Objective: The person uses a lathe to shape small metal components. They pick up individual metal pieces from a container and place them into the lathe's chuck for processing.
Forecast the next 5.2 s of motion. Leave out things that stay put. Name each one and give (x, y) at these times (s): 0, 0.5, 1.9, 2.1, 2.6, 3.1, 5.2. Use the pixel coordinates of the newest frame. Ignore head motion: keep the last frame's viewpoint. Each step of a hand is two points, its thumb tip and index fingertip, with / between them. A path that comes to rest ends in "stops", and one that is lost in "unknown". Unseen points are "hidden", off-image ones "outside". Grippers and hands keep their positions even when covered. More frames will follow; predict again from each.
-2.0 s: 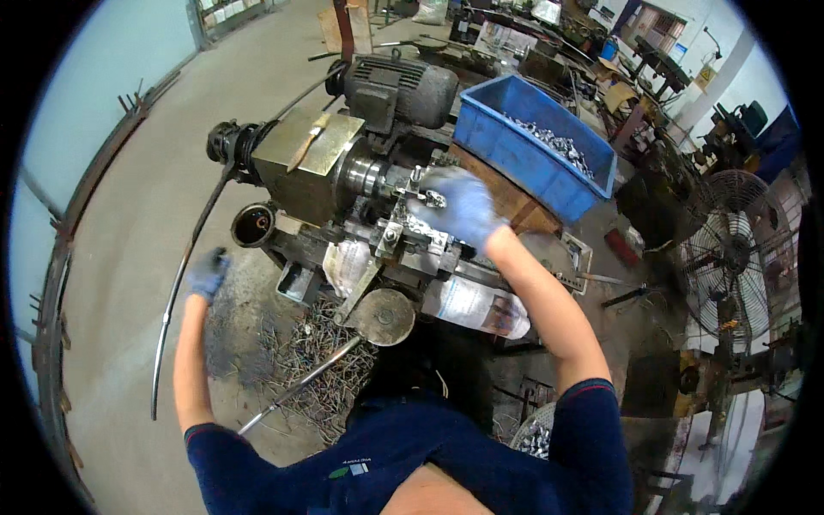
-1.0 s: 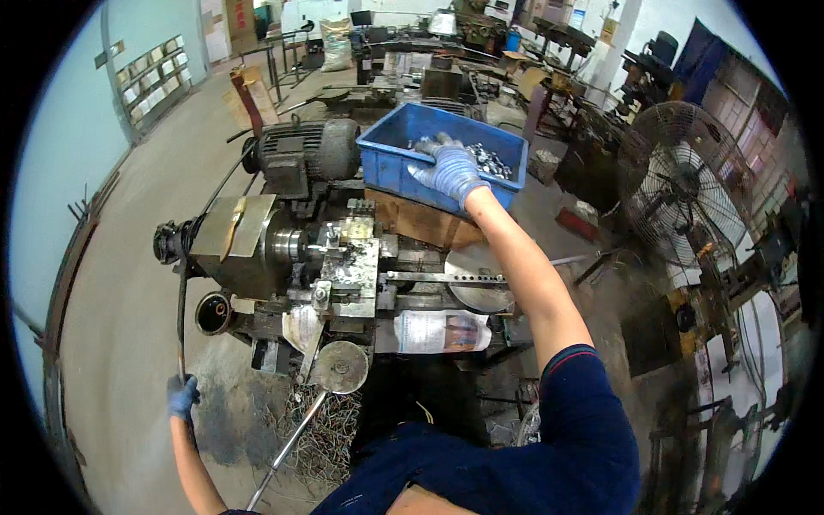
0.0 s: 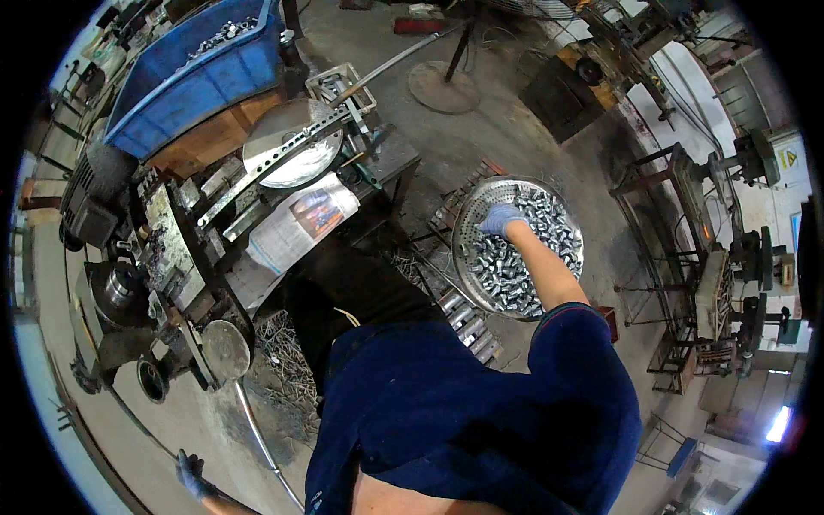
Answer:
long bent chuck lever: (152, 438) (152, 436) (185, 452) (188, 455) (178, 450) (157, 462) (168, 467)
chrome feed lever with round disc: (263, 440) (263, 440) (263, 440) (263, 440) (263, 440) (263, 440) (258, 416)
steel carriage lever with large disc: (395, 59) (395, 59) (395, 59) (395, 59) (395, 59) (395, 59) (455, 158)
lathe tool slide: (174, 251) (174, 251) (174, 251) (174, 251) (174, 251) (174, 251) (161, 263)
small metal piece: hidden (481, 233) (138, 267) (140, 265) (129, 271) (136, 266) (136, 266)
left hand: (179, 450)/(183, 452) (179, 449)/(182, 451) (230, 471)/(232, 471) (230, 472)/(232, 472) (214, 467)/(213, 469) (175, 470)/(169, 471) (273, 412)/(265, 399)
right hand: (479, 226)/(491, 218) (477, 233)/(491, 224) (151, 292)/(145, 263) (149, 290)/(144, 263) (130, 301)/(126, 282) (130, 297)/(125, 273) (434, 160)/(450, 152)

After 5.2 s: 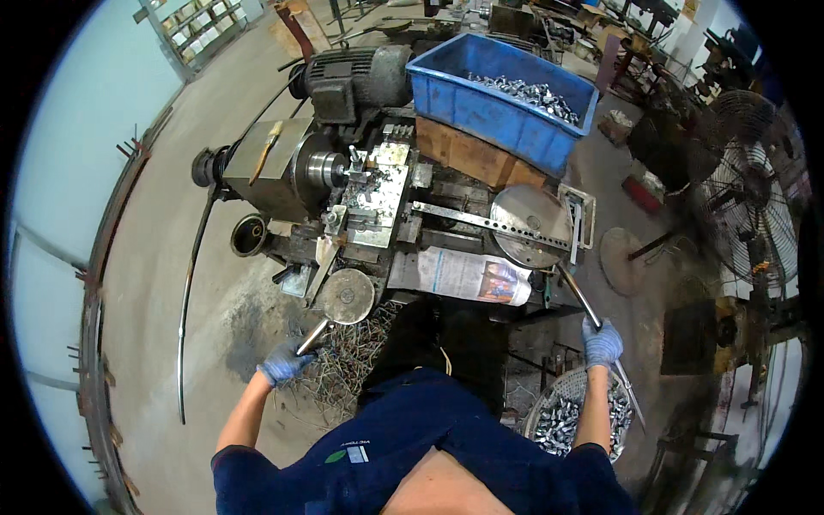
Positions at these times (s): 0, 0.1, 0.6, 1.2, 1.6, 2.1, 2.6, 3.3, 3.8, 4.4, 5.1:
long bent chuck lever: (188, 290) (188, 290) (188, 290) (188, 290) (188, 290) (189, 296) (211, 287) (206, 260) (206, 253) (203, 261) (203, 281)
chrome feed lever with round disc: (303, 349) (300, 352) (298, 361) (289, 370) stops
steel carriage lever with large disc: (601, 332) (602, 319) (603, 226) (613, 223) stops
left hand: (313, 358)/(317, 345) (309, 362)/(314, 349) (316, 356)/(316, 356) (300, 278)/(293, 284) (293, 282)/(287, 282) (194, 318)/(188, 320) (222, 323)/(219, 323) (216, 295)/(215, 296) (208, 280)/(203, 288) (203, 296)/(203, 298) (214, 298)/(214, 298)
right hand: (588, 321)/(601, 325) (592, 311)/(607, 309) (590, 237)/(612, 217) (572, 314)/(583, 315) (524, 228)/(537, 222) (327, 201)/(334, 177) (335, 201)/(343, 181) (529, 128)/(545, 110) (586, 402)/(595, 409) (564, 405)/(578, 407) (582, 399)/(597, 400)

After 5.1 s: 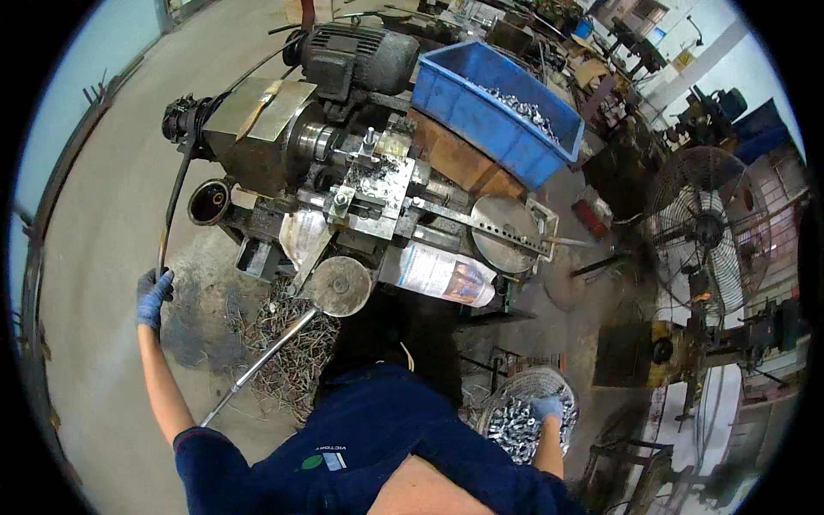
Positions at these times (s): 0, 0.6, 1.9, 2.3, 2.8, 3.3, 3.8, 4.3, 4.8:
long bent chuck lever: (163, 251) (165, 257) (129, 254) (138, 259) stops
chrome feed lever with round disc: (260, 364) (260, 364) (260, 364) (260, 364) (260, 364) (268, 350) (270, 342) (278, 343) (265, 355)
steel carriage lever with large disc: (569, 241) (569, 241) (569, 241) (569, 241) (579, 244) (575, 269) (558, 332) (577, 298) (582, 246)
small metal piece: (537, 403) (416, 196) (335, 146) stops
left hand: (169, 272)/(169, 272) (173, 294)/(162, 285) (123, 286)/(122, 283) (238, 269)/(234, 262) (240, 280)/(236, 275) (278, 361)/(272, 349) (269, 353)/(270, 342) (275, 356)/(273, 347) (240, 281)/(235, 274)
right hand: (532, 398)/(544, 400) (403, 200)/(403, 189) (319, 143)/(337, 137) (502, 219)/(513, 216) (563, 255)/(577, 237) (567, 274)/(580, 266) (541, 320)/(553, 327) (560, 287)/(575, 281) (532, 284)/(556, 276)

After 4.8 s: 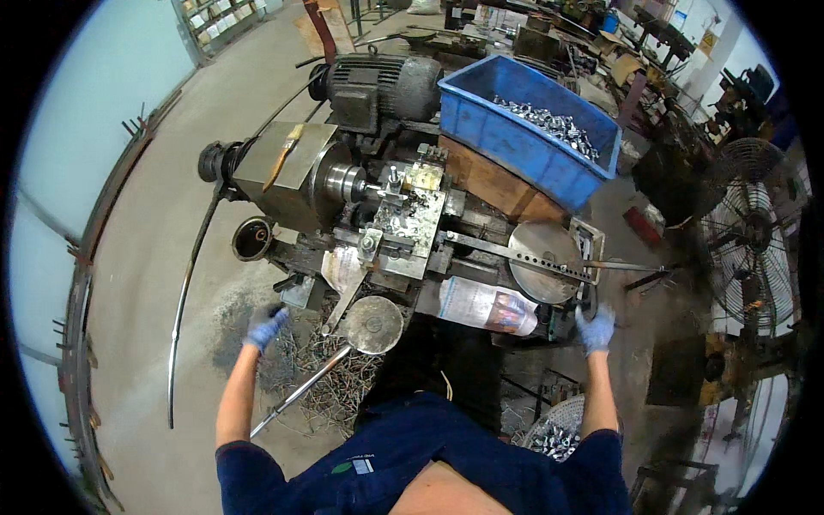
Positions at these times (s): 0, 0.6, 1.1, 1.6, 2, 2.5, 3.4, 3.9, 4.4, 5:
long bent chuck lever: (184, 290) (184, 290) (188, 273) (212, 290) (208, 278) (207, 274) (224, 278) (207, 290) (205, 308) (173, 297)
small black switch handle: (285, 283) (303, 282) hidden hidden hidden hidden hidden hidden hidden hidden
small metal piece: (369, 185) (369, 185) (369, 185) (369, 186) (454, 163) hidden hidden hidden hidden hidden
small metal piece: hidden hidden hidden hidden hidden hidden (589, 429) (577, 300) (373, 184) (379, 181)
left hand: (285, 311)/(282, 304) (307, 292)/(299, 288) (204, 257)/(202, 254) (228, 327)/(217, 331) (217, 314)/(217, 313) (205, 301)/(201, 309) (228, 300)/(229, 301) (221, 309)/(222, 309) (220, 347)/(211, 339) (175, 319)/(173, 315)
right hand: (578, 310)/(603, 300) (579, 340)/(588, 339) (385, 211)/(393, 187) (360, 216)/(368, 195) (453, 164)/(479, 175) (602, 312)/(610, 308) (581, 429)/(587, 433) (571, 309)/(575, 305) (371, 214)/(382, 186) (362, 201)/(376, 181)

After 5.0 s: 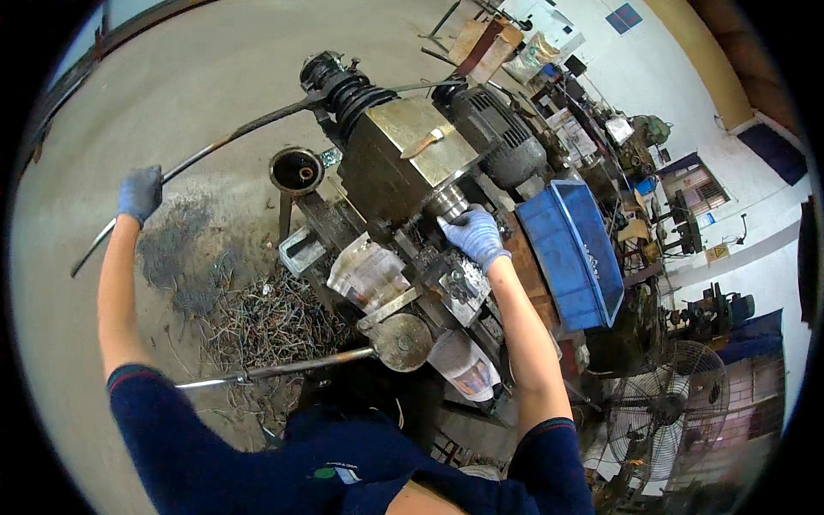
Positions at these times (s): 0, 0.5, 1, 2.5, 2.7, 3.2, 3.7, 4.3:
long bent chuck lever: (180, 167) (206, 173) stops
chrome feed lever with round disc: (277, 370) (277, 370) (277, 370) (283, 338) (298, 345) (279, 361) stops
steel carriage lever with large disc: (575, 388) (575, 388) (575, 388) (520, 438) (546, 426) (567, 381) stops
lathe tool slide: (462, 283) (462, 283) (462, 283) (474, 266) (480, 268) (467, 272) stops
small black switch handle: hidden hidden (293, 220) (293, 235) (293, 235) (293, 235) (289, 239) hidden
left hand: (153, 188)/(154, 181) (224, 184)/(221, 172) (290, 226)/(285, 221) (284, 349)/(285, 339) (298, 358)/(303, 346) (280, 263)/(274, 252) (289, 243)/(276, 236) (249, 172)/(249, 162)
right hand: (439, 223)/(457, 214) (499, 287)/(508, 276) (548, 393)/(551, 395) (511, 421)/(520, 428) (535, 408)/(544, 413) (516, 395)/(537, 395) (491, 428)/(495, 432) (480, 261)/(493, 249)

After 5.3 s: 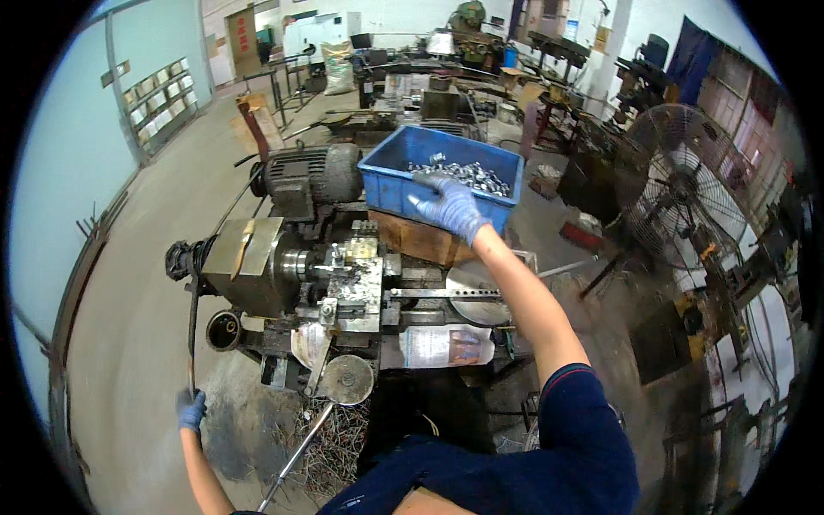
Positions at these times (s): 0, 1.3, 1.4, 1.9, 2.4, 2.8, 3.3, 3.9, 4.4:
long bent chuck lever: (191, 354) (190, 348) (194, 359) (193, 361) (190, 390) (188, 385) (158, 374) (174, 381) (174, 381)
small metal piece: hidden (578, 422) (590, 419) (504, 290) (332, 259) (329, 254) (338, 255) (321, 268) (321, 268)
left hand: (202, 390)/(199, 393) (188, 388)/(188, 393) (196, 389)/(195, 391) (203, 393)/(203, 397) (212, 438)/(203, 438) (210, 427)/(203, 428) (159, 401)/(156, 399) (268, 379)/(264, 377) (268, 406)/(262, 400)
right hand: (411, 199)/(420, 179) (573, 410)/(577, 413) (585, 418)/(585, 424) (493, 311)/(496, 302) (321, 292)/(323, 262) (301, 283)/(320, 267) (306, 267)/(323, 255) (517, 314)/(523, 315) (548, 290)/(553, 266)

